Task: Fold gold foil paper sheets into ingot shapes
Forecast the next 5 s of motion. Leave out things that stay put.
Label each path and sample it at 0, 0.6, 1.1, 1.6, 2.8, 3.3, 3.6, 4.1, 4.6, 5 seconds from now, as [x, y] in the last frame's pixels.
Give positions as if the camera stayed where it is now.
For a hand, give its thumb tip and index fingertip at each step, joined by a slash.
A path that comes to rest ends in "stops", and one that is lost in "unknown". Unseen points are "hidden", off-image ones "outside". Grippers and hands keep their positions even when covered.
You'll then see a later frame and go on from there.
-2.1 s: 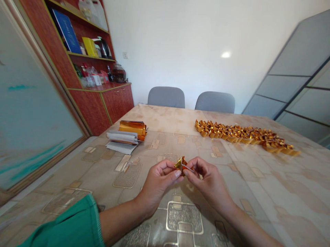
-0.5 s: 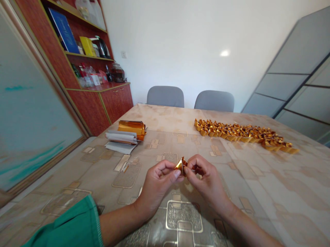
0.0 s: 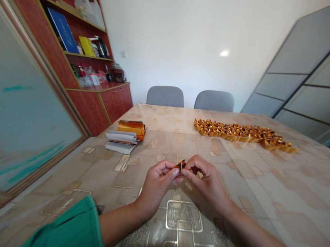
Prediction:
left hand: [183, 169]/[178, 172] [181, 168]/[176, 169] [180, 167]/[176, 167] [178, 165]/[175, 165] [179, 167]/[175, 167] [182, 169]/[177, 171] [182, 169]/[178, 171] [181, 168]/[178, 169] stops
right hand: [182, 169]/[186, 176] [182, 168]/[184, 173] [180, 171]/[185, 163] [181, 169]/[184, 171] [183, 166]/[185, 173] [181, 169]/[189, 175] [181, 169]/[186, 175] [183, 166]/[187, 174] [186, 163]/[189, 171] [183, 167]/[188, 173]

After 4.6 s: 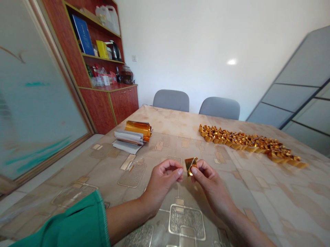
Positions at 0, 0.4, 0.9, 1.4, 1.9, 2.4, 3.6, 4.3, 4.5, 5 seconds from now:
folded gold foil paper ingot: [191, 166] [189, 168] [188, 169] [183, 168] [182, 166] [186, 172] [187, 171] [193, 179] stops
left hand: [186, 170]/[182, 171] [187, 170]/[184, 171] [187, 171]/[182, 171] [183, 168]/[179, 170] [182, 167]/[178, 168] [188, 173]/[183, 173] [188, 172]/[183, 173] [190, 175]/[185, 178] [190, 178]/[188, 178] [190, 180]/[191, 179]
right hand: [192, 167]/[195, 176] [189, 171]/[194, 178] [188, 171]/[192, 178] [188, 172]/[191, 181] [187, 174]/[188, 177] [189, 171]/[191, 177] [188, 172]/[190, 177] [194, 170]/[187, 177] [196, 173]/[188, 179] [196, 175]/[194, 183]

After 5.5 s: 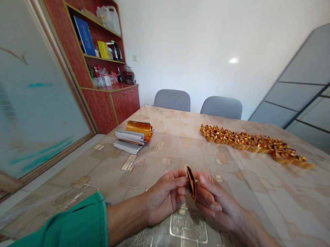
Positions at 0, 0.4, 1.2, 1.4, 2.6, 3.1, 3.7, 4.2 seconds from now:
folded gold foil paper ingot: [191, 183] [191, 188] [190, 184] [187, 186] [188, 179] [188, 177] [186, 177] [186, 181]
left hand: [189, 182]/[190, 178] [188, 181]/[188, 176] [191, 180]/[187, 173] [191, 179]/[185, 176] [189, 175]/[186, 172] [185, 172]/[185, 169] [192, 179]/[192, 175] [189, 176]/[189, 174]
right hand: [199, 176]/[192, 182] [197, 183]/[192, 182] [193, 182]/[190, 186] [193, 182]/[190, 187] [195, 178]/[194, 184] [195, 178]/[192, 180] [200, 175]/[193, 181] [193, 180]/[190, 184]

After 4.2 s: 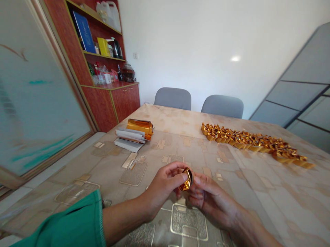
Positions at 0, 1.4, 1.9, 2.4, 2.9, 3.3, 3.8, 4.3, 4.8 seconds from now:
folded gold foil paper ingot: [187, 179] [188, 172] [189, 172] [187, 169] [190, 179] [190, 174] [189, 173] [191, 175] [190, 176]
left hand: [191, 175]/[190, 173] [186, 172]/[188, 168] [187, 173]/[182, 165] [185, 168]/[186, 162] [188, 174]/[187, 168] [197, 189]/[190, 168] [191, 175]/[196, 179] [192, 178]/[193, 185] [192, 179]/[191, 188]
right hand: [194, 178]/[191, 182] [196, 169]/[194, 177] [187, 180]/[187, 174] [204, 171]/[193, 166] [198, 174]/[194, 170] [197, 171]/[194, 168] [197, 181]/[194, 173] [192, 181]/[200, 186] [191, 180]/[198, 186]

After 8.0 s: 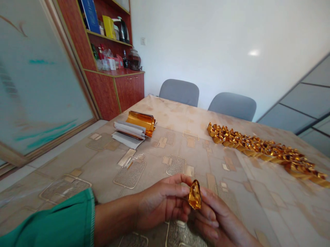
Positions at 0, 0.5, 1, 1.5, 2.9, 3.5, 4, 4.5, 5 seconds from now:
folded gold foil paper ingot: [195, 195] [193, 194] [194, 190] [189, 194] [194, 193] [192, 192] [193, 194] [194, 186] [189, 183]
left hand: [191, 190]/[192, 184] [191, 190]/[192, 182] [190, 188]/[193, 184] [191, 190]/[190, 187] [191, 184]/[193, 186] [193, 187]/[193, 187] [190, 187]/[193, 185] [199, 209]/[199, 178] [193, 198]/[194, 175]
right hand: [201, 189]/[209, 215] [201, 190]/[202, 208] [202, 188]/[196, 201] [198, 189]/[191, 202] [203, 187]/[201, 204] [201, 187]/[203, 212] [202, 186]/[208, 213] [204, 185]/[201, 204] [200, 201]/[199, 194]

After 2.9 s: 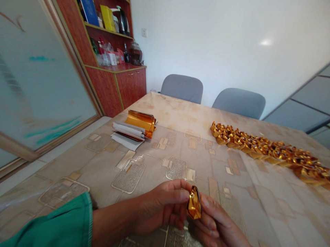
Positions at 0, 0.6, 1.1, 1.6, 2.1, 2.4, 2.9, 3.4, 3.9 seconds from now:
folded gold foil paper ingot: [194, 203] [192, 202] [193, 204] [195, 196] [190, 191] [190, 194] [191, 194] [193, 197] [198, 200]
left hand: [191, 195]/[194, 194] [193, 198]/[194, 195] [190, 196]/[193, 193] [198, 222]/[200, 186] [193, 207]/[194, 181] [192, 208]/[198, 186] [194, 211]/[199, 183] [195, 215]/[203, 195] [192, 201]/[192, 190]
right hand: [203, 198]/[201, 215] [201, 198]/[203, 224] [203, 197]/[208, 225] [205, 196]/[201, 214] [200, 214]/[199, 207] [194, 210]/[187, 204] [207, 213]/[210, 191] [199, 213]/[204, 186] [200, 214]/[205, 204]

